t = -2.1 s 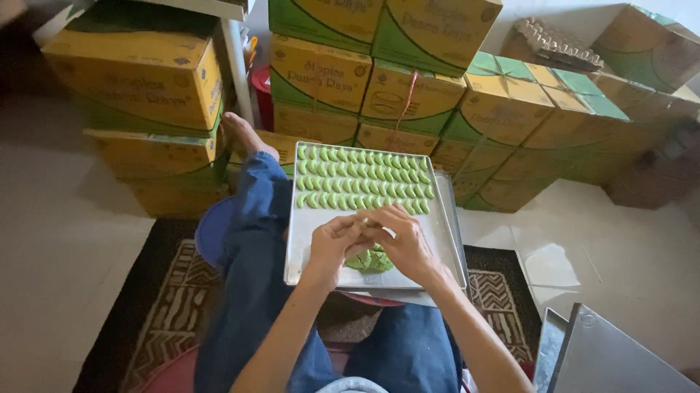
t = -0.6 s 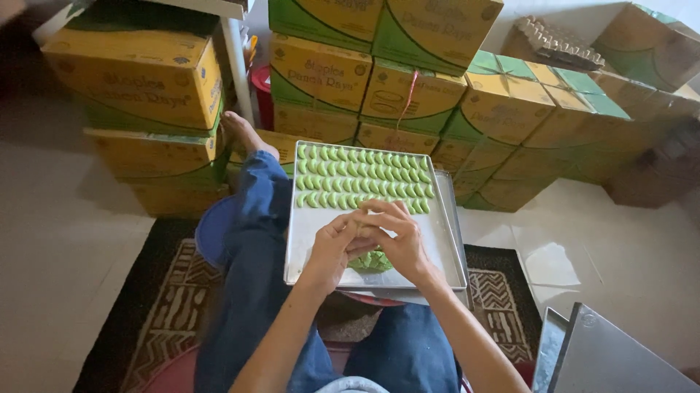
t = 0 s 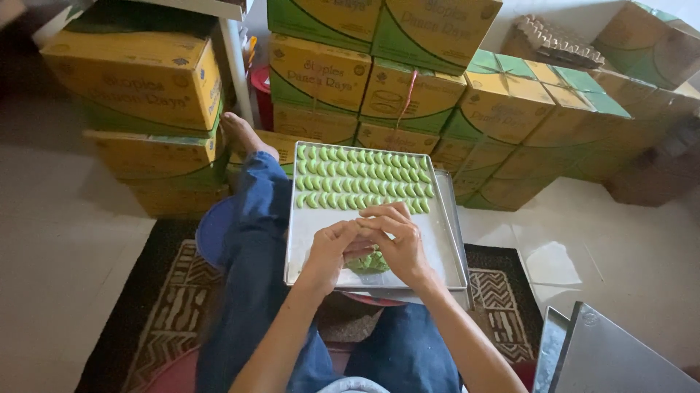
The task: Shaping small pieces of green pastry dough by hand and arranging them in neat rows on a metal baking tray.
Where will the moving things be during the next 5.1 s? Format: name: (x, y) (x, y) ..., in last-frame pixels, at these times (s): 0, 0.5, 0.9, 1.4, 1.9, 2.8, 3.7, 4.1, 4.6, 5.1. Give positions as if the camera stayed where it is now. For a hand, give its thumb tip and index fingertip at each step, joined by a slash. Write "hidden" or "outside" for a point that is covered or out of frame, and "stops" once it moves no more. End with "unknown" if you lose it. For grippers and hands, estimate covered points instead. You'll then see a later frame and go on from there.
left hand: (357, 221)/(370, 229) (353, 217)/(371, 225) (351, 218)/(367, 229) (355, 212)/(376, 229) (358, 215)/(376, 227) (353, 207)/(362, 238) (294, 199)/(335, 182) (304, 197)/(344, 189) (297, 188)/(331, 193) (302, 197)/(338, 191)
right hand: (359, 230)/(358, 223) (362, 228)/(356, 217) (355, 232)/(354, 213) (359, 229)/(352, 215) (357, 229)/(355, 221) (362, 226)/(354, 215) (344, 282)/(325, 238) (344, 277)/(326, 229) (345, 272)/(326, 227) (344, 280)/(322, 234)

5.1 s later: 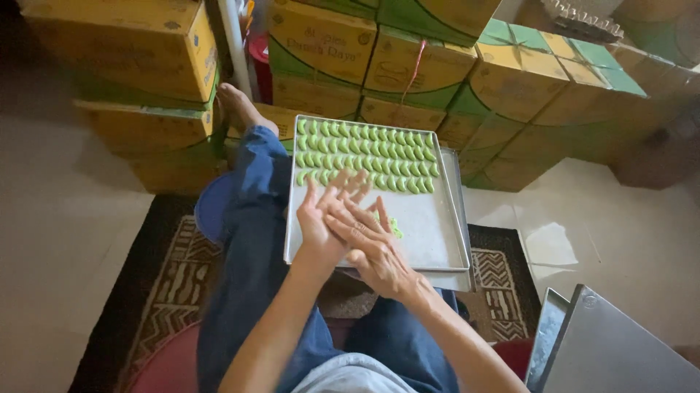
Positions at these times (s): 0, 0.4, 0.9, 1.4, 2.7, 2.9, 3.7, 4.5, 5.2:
small green dough piece: hidden (332, 224) (339, 225) (363, 205) (447, 171) (446, 189) stops
left hand: (304, 176)/(341, 170) (312, 183)/(354, 172) (311, 179)/(350, 170) (354, 194)/(362, 197) (331, 195)/(336, 189) (326, 202)/(332, 196) (318, 209)/(324, 200) (320, 208)/(325, 201) (331, 213)/(336, 206)
right hand: (348, 264)/(324, 216) (348, 258)/(325, 210) (344, 234)/(338, 206) (369, 205)/(365, 196) (452, 174)/(452, 166) (449, 187)/(447, 181) (443, 189)/(447, 187) (459, 211)/(444, 210) (360, 225)/(360, 219)

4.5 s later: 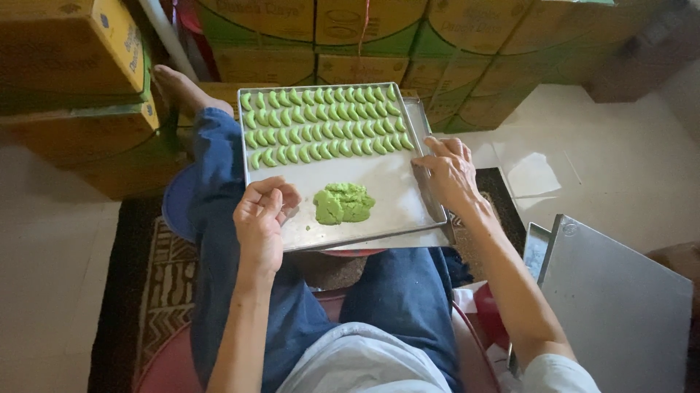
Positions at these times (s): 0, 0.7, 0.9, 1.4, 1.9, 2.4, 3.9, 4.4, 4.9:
small green dough piece: hidden hidden hidden (327, 201) (323, 194) (332, 184) (315, 181) stops
left hand: (278, 190)/(281, 181) (291, 192)/(295, 184) (291, 192)/(297, 182) (295, 193)/(301, 186) (311, 201)/(319, 193) (307, 197)/(310, 181) (308, 179)/(312, 163) (310, 176)/(318, 163) (314, 178)/(327, 177)
right hand: (430, 164)/(415, 164) (325, 199)/(323, 193) (320, 204)/(320, 201) (329, 209)/(324, 207) (326, 194)/(319, 190) (332, 191)/(325, 177) (314, 187)/(309, 174) (316, 189)/(309, 171) (319, 191)/(312, 171)

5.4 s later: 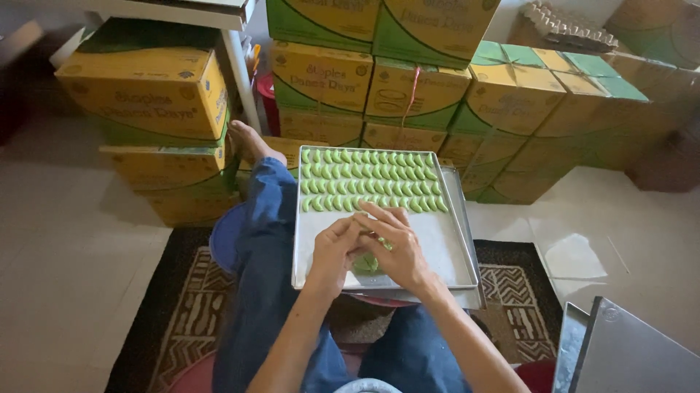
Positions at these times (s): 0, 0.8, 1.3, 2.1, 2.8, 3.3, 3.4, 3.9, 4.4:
small green dough piece: (362, 226) (361, 228) (362, 230) hidden hidden hidden hidden hidden (335, 245)
left hand: (358, 222)/(366, 218) (358, 224)/(367, 229) (357, 218)/(367, 230) (329, 209)/(359, 209) (299, 201)/(338, 187) (313, 208)/(353, 195) (300, 204)/(340, 190) (313, 208)/(354, 197) (304, 207)/(344, 193)
right hand: (360, 238)/(356, 217) (363, 234)/(358, 218) (363, 234)/(357, 218) (352, 238)/(346, 229) (345, 291)/(328, 244) (345, 290)/(327, 239) (345, 296)/(327, 249) (344, 287)/(328, 236) (350, 249)/(342, 223)

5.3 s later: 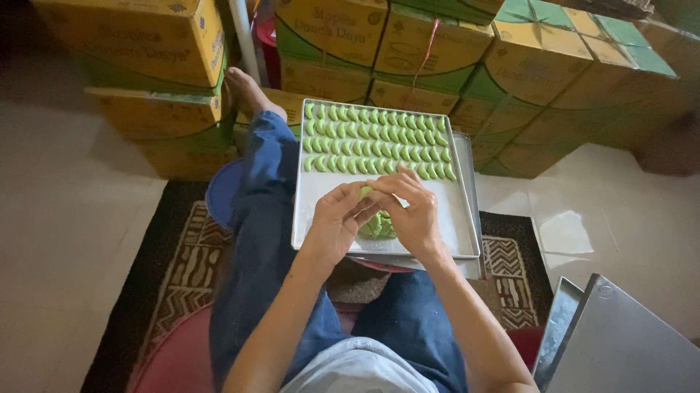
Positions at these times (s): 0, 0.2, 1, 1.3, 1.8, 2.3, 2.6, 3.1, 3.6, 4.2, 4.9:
small green dough piece: (366, 191) (362, 188) (305, 186) stops
left hand: (360, 186)/(365, 191) (350, 183)/(359, 182) (243, 201)/(253, 186) (246, 201)/(255, 188) (253, 202)/(261, 188) (262, 203)/(268, 189) (265, 203)/(269, 189) (268, 203)/(272, 190) (272, 203)/(276, 191) (312, 205)/(315, 195) (317, 206)/(319, 197)
right hand: (366, 193)/(367, 183) (370, 189)/(367, 181) (306, 184)/(304, 178) (306, 182)/(301, 176) (310, 185)/(305, 178) (339, 188)/(323, 195) (351, 192)/(333, 201) (351, 208)/(340, 214) (354, 238)/(349, 243) (372, 239)/(370, 208) (366, 240)/(366, 208)

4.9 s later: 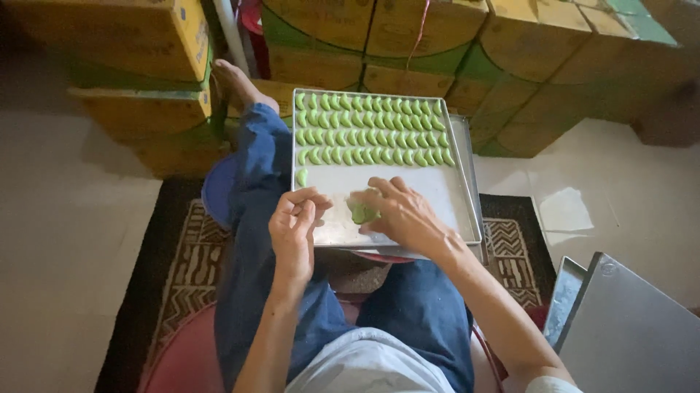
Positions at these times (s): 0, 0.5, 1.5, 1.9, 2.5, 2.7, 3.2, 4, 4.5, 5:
lump of green dough: (369, 210) (396, 196) (438, 207) (436, 207) (436, 208) (426, 218) stops
small green dough piece: hidden hidden hidden hidden hidden (429, 194) (442, 195) (412, 187) stops
left hand: (311, 200)/(313, 190) (312, 201)/(314, 191) (432, 224)/(438, 205) (432, 223)/(438, 207) (438, 209)/(443, 181) (439, 200)/(435, 188) (425, 204)/(427, 195) (416, 194)/(416, 177) (410, 190)/(414, 184) (409, 188)/(410, 195)
right hand: (363, 231)/(361, 198) (391, 201)/(387, 177) (453, 216)/(449, 196) (458, 206)/(456, 196) (450, 199)/(454, 184) (437, 199)/(439, 189) (446, 195)/(448, 186) (415, 188)/(417, 180) (414, 194)/(420, 184) (406, 200)/(410, 185)

